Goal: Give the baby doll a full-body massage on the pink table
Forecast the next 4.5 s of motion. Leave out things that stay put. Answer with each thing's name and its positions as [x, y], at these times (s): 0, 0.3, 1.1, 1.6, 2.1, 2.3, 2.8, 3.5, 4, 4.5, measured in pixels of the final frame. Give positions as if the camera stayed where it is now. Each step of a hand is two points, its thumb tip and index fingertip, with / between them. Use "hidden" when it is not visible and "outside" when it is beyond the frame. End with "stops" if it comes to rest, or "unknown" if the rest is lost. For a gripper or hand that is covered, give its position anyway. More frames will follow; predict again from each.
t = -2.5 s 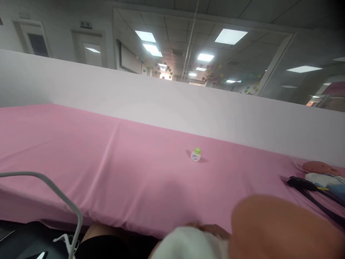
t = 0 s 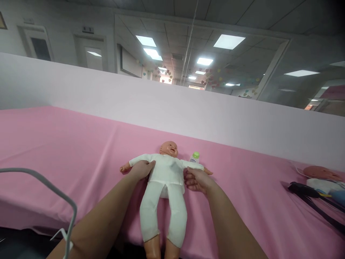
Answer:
left hand: [155, 162]/[152, 169] [154, 162]/[151, 167] [152, 157]/[152, 155] [162, 138]/[163, 141] [162, 140]/[164, 144] [163, 140]/[165, 144] [166, 143]/[164, 142] [168, 143]/[165, 143] [163, 144]/[164, 143] [168, 144]/[164, 143]
right hand: [186, 167]/[186, 172] [183, 172]/[187, 178] [190, 172]/[191, 173] [178, 145]/[178, 147] [176, 143]/[174, 141] [175, 143]/[174, 141] [172, 142]/[172, 140] [171, 142]/[174, 142] [174, 145]/[174, 141] [170, 143]/[173, 141]

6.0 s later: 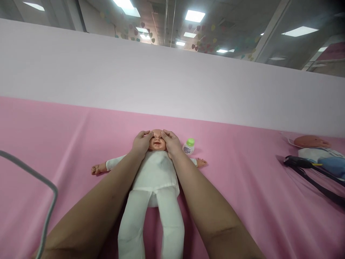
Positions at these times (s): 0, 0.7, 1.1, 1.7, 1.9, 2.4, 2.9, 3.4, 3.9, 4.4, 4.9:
left hand: [154, 133]/[152, 134] [154, 136]/[151, 133] [156, 136]/[151, 135] [152, 135]/[150, 135] [152, 137]/[150, 134] [156, 137]/[151, 133] [150, 135]/[151, 133] [152, 138]/[150, 133] [154, 134]/[150, 134] [149, 139]/[149, 133] [154, 137]/[149, 134]
right hand: [161, 132]/[162, 130] [159, 137]/[163, 131] [158, 136]/[163, 132] [162, 137]/[162, 130] [162, 137]/[162, 130] [157, 137]/[161, 132] [161, 136]/[161, 131] [159, 138]/[160, 130] [159, 134]/[160, 131] [161, 138]/[161, 130] [154, 138]/[159, 131]

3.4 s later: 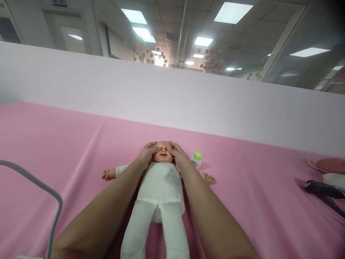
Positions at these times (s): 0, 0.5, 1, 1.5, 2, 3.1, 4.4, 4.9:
left hand: [161, 149]/[159, 144] [163, 145]/[160, 145] [159, 149]/[158, 143] [164, 148]/[159, 144] [159, 144]/[160, 143] [165, 157]/[157, 139] [159, 155]/[155, 139] [158, 155]/[155, 140]
right hand: [168, 149]/[169, 141] [168, 145]/[169, 142] [170, 149]/[170, 141] [163, 149]/[168, 142] [170, 147]/[170, 141] [164, 157]/[170, 141] stops

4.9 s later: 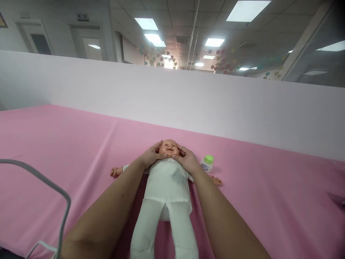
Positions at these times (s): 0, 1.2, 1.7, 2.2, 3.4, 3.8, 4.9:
right hand: [172, 156]/[176, 144] [172, 156]/[176, 144] [178, 154]/[177, 145] [171, 153]/[175, 144] [174, 153]/[175, 144] [172, 155]/[175, 145] [170, 157]/[176, 144]

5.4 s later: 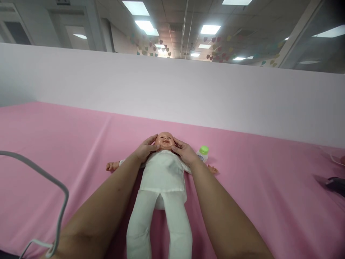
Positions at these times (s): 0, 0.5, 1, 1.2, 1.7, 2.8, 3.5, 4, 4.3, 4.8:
left hand: [161, 146]/[160, 136] [161, 144]/[160, 136] [165, 149]/[159, 136] [164, 149]/[159, 136] [159, 140]/[159, 136] [196, 138]/[195, 146] [188, 139]/[195, 150] [143, 151]/[164, 156] [136, 149]/[163, 154] [129, 150]/[158, 152]
right hand: [171, 146]/[171, 137] [170, 146]/[171, 137] [166, 150]/[170, 138] [168, 149]/[170, 138] [173, 145]/[171, 138] [212, 159]/[206, 141] [203, 163]/[203, 145] [149, 210]/[155, 173] [115, 242]/[134, 180] [127, 222]/[145, 174]

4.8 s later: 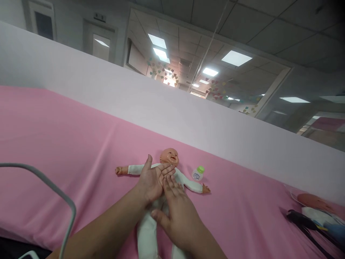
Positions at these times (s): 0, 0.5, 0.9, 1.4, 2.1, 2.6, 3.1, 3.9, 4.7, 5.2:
left hand: [151, 156]/[171, 162] [164, 165]/[179, 169] [154, 156]/[173, 163] [157, 159]/[175, 166] [176, 194]/[179, 192] [175, 223]/[173, 191] [175, 223]/[178, 194] [167, 177]/[166, 167] [164, 175]/[163, 166] [169, 182]/[169, 171]
right hand: [151, 212]/[162, 178] [152, 198]/[164, 171] [150, 218]/[162, 183] [152, 202]/[164, 173] [182, 225]/[173, 200] [172, 197]/[170, 178] [177, 187]/[179, 174] [179, 192]/[179, 175] [171, 185]/[173, 170] [181, 182]/[178, 172]

